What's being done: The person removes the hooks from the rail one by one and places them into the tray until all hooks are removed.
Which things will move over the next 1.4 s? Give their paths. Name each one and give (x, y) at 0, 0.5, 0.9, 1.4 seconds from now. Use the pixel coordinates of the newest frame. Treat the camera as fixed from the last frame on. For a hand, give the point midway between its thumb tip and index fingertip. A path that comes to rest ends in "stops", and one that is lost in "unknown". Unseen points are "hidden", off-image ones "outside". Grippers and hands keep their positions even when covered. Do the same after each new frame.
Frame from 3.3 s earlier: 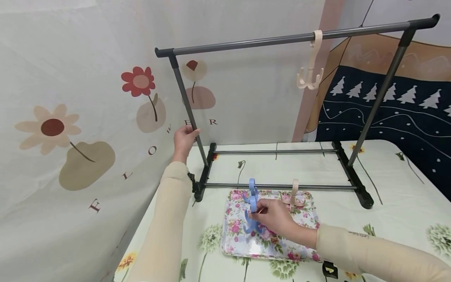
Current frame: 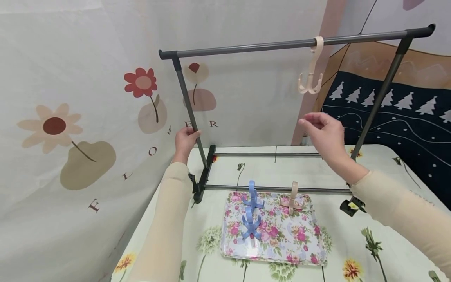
right hand: (297, 119) (310, 84) (316, 64) (315, 56)

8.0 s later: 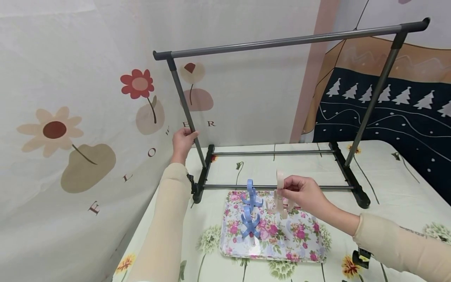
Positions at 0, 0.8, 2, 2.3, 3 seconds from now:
beige plastic multi-prong hook: (280, 195) (281, 210) (281, 219) stops
right hand: (273, 193) (273, 209) (274, 217) (274, 217) (278, 215)

